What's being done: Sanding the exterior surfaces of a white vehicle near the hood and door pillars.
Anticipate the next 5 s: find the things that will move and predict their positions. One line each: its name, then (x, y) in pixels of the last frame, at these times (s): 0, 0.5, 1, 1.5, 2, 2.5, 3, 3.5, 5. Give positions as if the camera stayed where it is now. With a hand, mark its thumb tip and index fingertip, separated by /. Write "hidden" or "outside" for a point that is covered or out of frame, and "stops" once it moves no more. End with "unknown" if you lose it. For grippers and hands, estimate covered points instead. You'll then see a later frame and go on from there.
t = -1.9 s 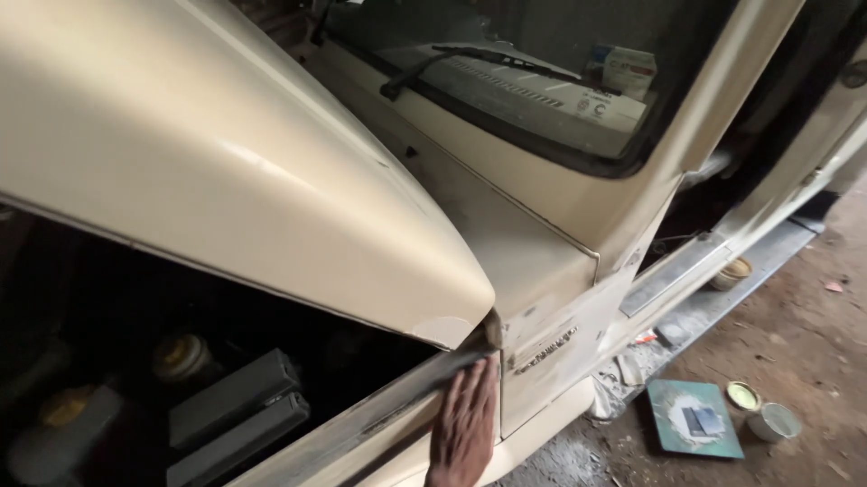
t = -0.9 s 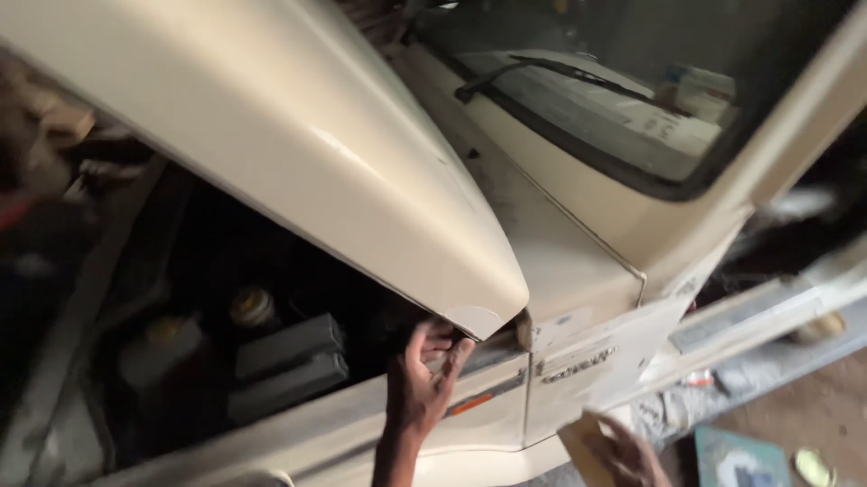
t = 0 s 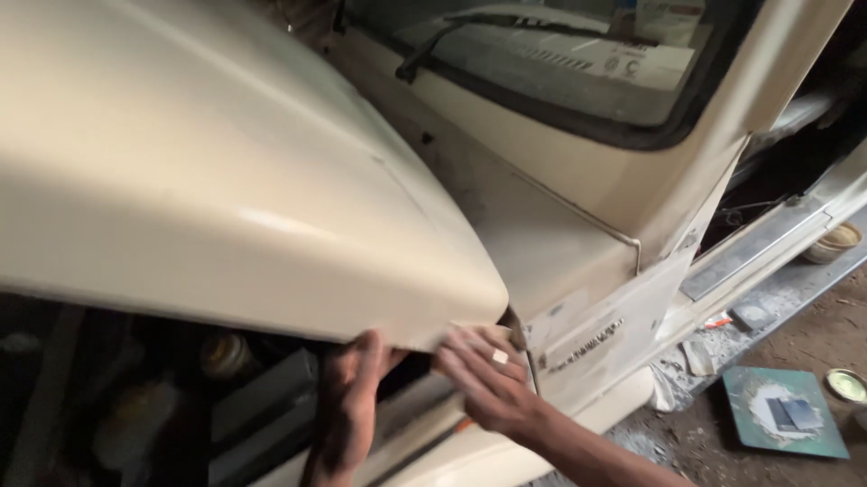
tan sanding block: (471, 341) (464, 332) (490, 339) (449, 339) (490, 344) (443, 350) (478, 358) (465, 353) (462, 353)
left hand: (407, 336)/(405, 350) (392, 331)/(408, 319) (396, 334)/(412, 325) (402, 337)/(415, 345) (398, 330)/(418, 337) (394, 331)/(406, 357) (373, 329)/(396, 367) (393, 325)/(402, 364) (393, 336)/(400, 357)
right hand: (460, 372)/(447, 351) (461, 358)/(451, 341) (457, 367)/(448, 353) (457, 370)/(439, 346) (472, 362)/(452, 346) (443, 386)/(428, 364) (447, 383)/(440, 372) (458, 377)/(442, 359) (454, 386)/(439, 368)

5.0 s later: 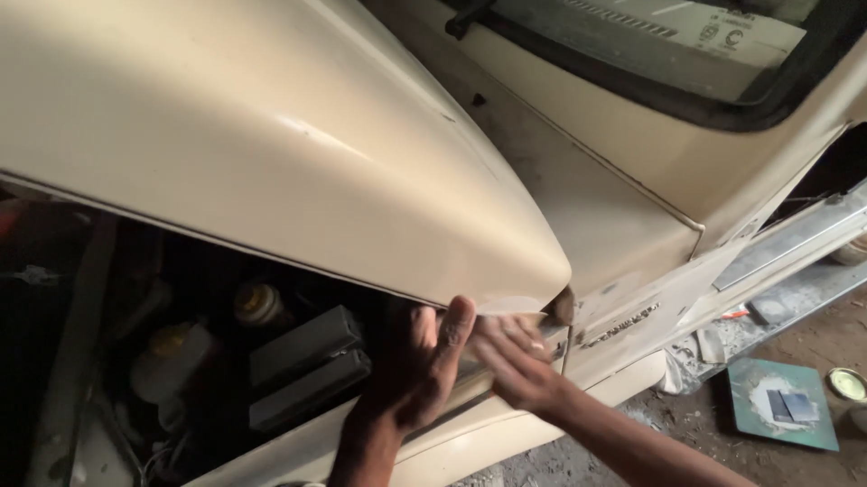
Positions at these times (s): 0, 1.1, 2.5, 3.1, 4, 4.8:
tan sanding block: (507, 331) (474, 338) (528, 400) (464, 408) (451, 407) (454, 405)
left hand: (461, 311)/(449, 332) (459, 329)/(436, 301) (404, 378)/(425, 355) (402, 381)/(423, 380) (398, 378)/(416, 376) (389, 374)/(411, 373)
right hand: (496, 364)/(482, 344) (466, 381)/(459, 369) (508, 421)/(518, 385) (438, 430)/(495, 405) (419, 427)/(466, 401) (419, 431)/(459, 398)

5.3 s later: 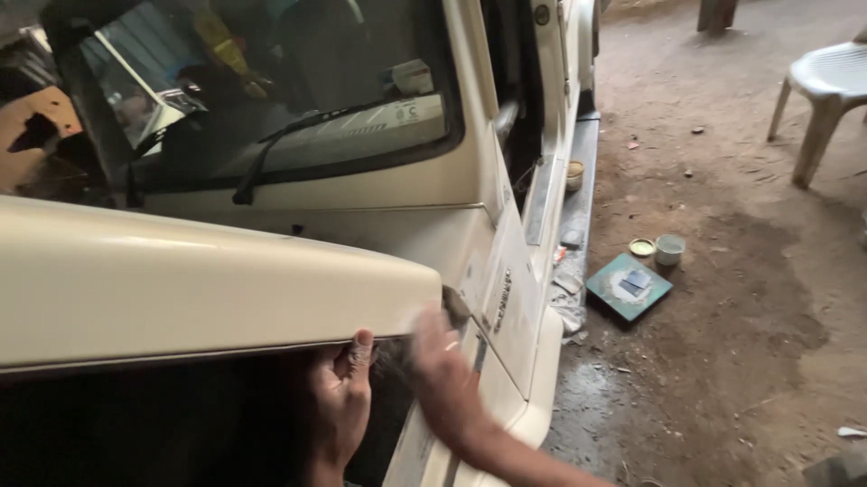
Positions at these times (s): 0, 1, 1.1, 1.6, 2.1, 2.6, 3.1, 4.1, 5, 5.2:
tan sanding block: (423, 333) (396, 347) (437, 327) (422, 333) (497, 413) (512, 342) (475, 288) (455, 285) (427, 313) (456, 286)
left hand: (365, 340)/(373, 333) (366, 344)/(369, 335) (368, 342)/(374, 343) (370, 333)/(374, 327) (398, 334)/(396, 331) (469, 340)/(463, 341) (426, 343)/(416, 347) (360, 314)/(360, 315) (360, 317)/(365, 312) (360, 321)/(358, 315)
right hand: (428, 354)/(418, 315) (428, 359)/(420, 318) (426, 350)/(420, 309) (427, 367)/(420, 318) (525, 423)/(496, 392) (509, 324)/(496, 325) (487, 299)/(470, 291) (446, 318)/(438, 309) (443, 325)/(425, 318) (453, 314)/(439, 308)

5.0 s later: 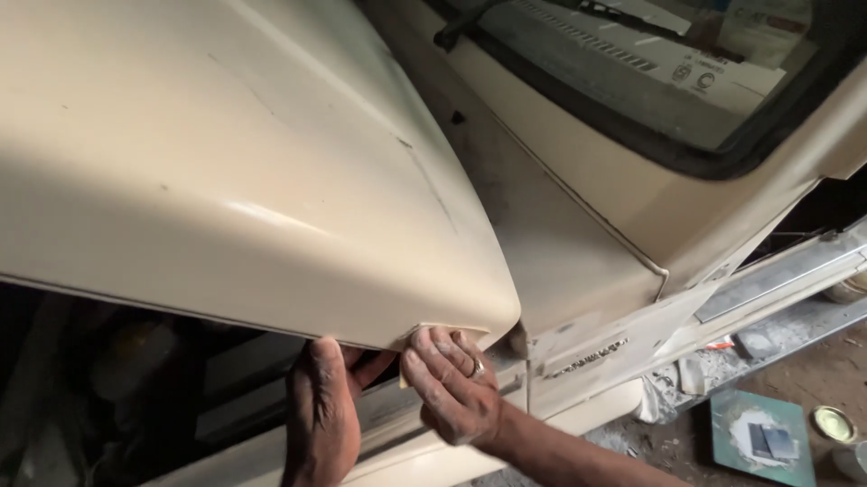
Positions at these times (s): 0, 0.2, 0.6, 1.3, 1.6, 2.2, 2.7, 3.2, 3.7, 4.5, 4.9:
tan sanding block: (442, 344) (495, 349) (487, 346) (458, 344) (483, 355) (413, 339) (483, 346) (423, 323) (622, 402) (500, 307) (490, 286)
left hand: (317, 335)/(364, 307) (309, 342)/(351, 306) (316, 341)/(357, 303) (327, 322)/(377, 308) (326, 327)/(374, 312) (334, 325)/(373, 318) (324, 320)/(379, 306) (344, 306)/(377, 316) (474, 337)/(452, 321) (373, 334)/(408, 310) (386, 303)/(406, 309)
right hand: (447, 368)/(431, 350) (465, 369)/(453, 356) (464, 372)/(452, 355) (433, 378)/(419, 363) (441, 376)/(433, 362) (421, 373)/(399, 350) (448, 354)/(434, 342) (436, 351)/(406, 341) (639, 378)/(618, 361) (473, 315)/(502, 301) (459, 302)/(490, 281)

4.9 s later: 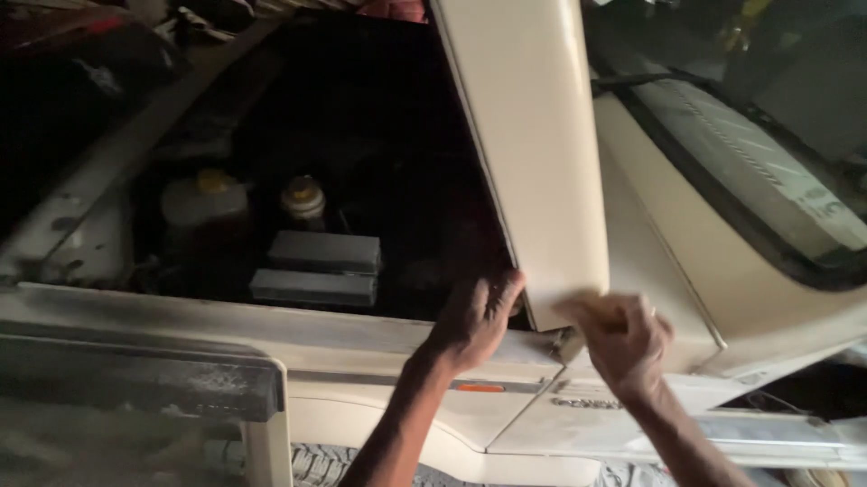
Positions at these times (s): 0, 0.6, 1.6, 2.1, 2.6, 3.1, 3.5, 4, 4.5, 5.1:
tan sanding block: (591, 310) (588, 311) (563, 279) (558, 320) (550, 305) (602, 469) (576, 484) (555, 350) (554, 319) (588, 362)
left hand: (512, 277)/(501, 297) (506, 275)/(501, 315) (525, 274)/(508, 304) (499, 268)/(499, 274) (500, 275)/(518, 281) (547, 331)/(540, 330) (558, 362)/(526, 333) (549, 271)/(542, 272) (553, 283)/(543, 291) (557, 267)/(544, 289)
right hand: (555, 311)/(593, 306) (555, 303)/(587, 300) (542, 305)/(569, 304) (526, 317)/(559, 311) (527, 313)/(539, 305) (587, 462)/(586, 447) (584, 476)/(583, 460) (524, 355)/(534, 339) (544, 343)/(549, 318) (554, 360)/(556, 335)

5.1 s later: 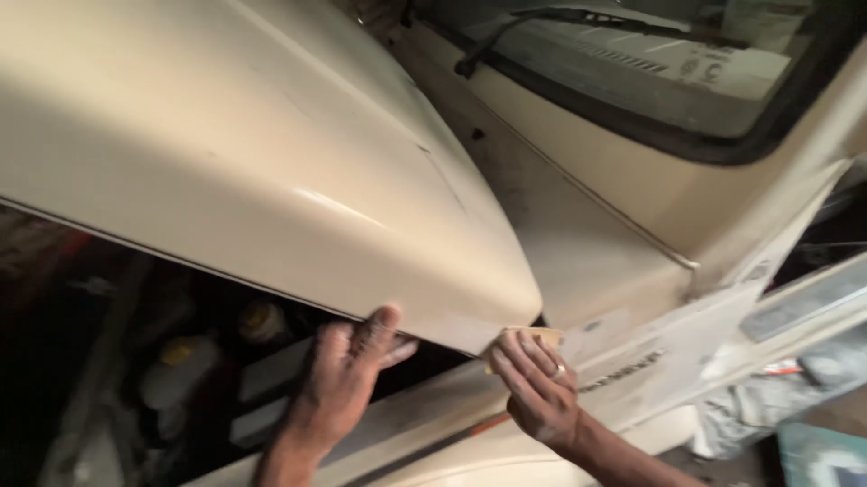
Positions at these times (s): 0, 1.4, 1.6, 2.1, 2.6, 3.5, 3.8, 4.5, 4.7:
tan sanding block: (523, 346) (478, 344) (393, 348) (525, 465) (462, 395) (406, 391) (407, 390) (443, 383) (444, 406)
left hand: (384, 304)/(411, 317) (363, 292)/(384, 300) (361, 303)/(363, 343) (433, 358)/(435, 356) (421, 373)/(437, 360) (410, 361)/(437, 364) (391, 361)/(437, 354) (403, 351)/(435, 351) (402, 345)/(433, 354)
right hand: (492, 362)/(473, 339) (429, 375)/(423, 361) (385, 381)/(372, 362) (536, 458)/(596, 434) (454, 432)/(481, 384) (399, 430)/(453, 399) (392, 418)/(444, 399) (416, 417)/(469, 386) (404, 399)/(454, 387)

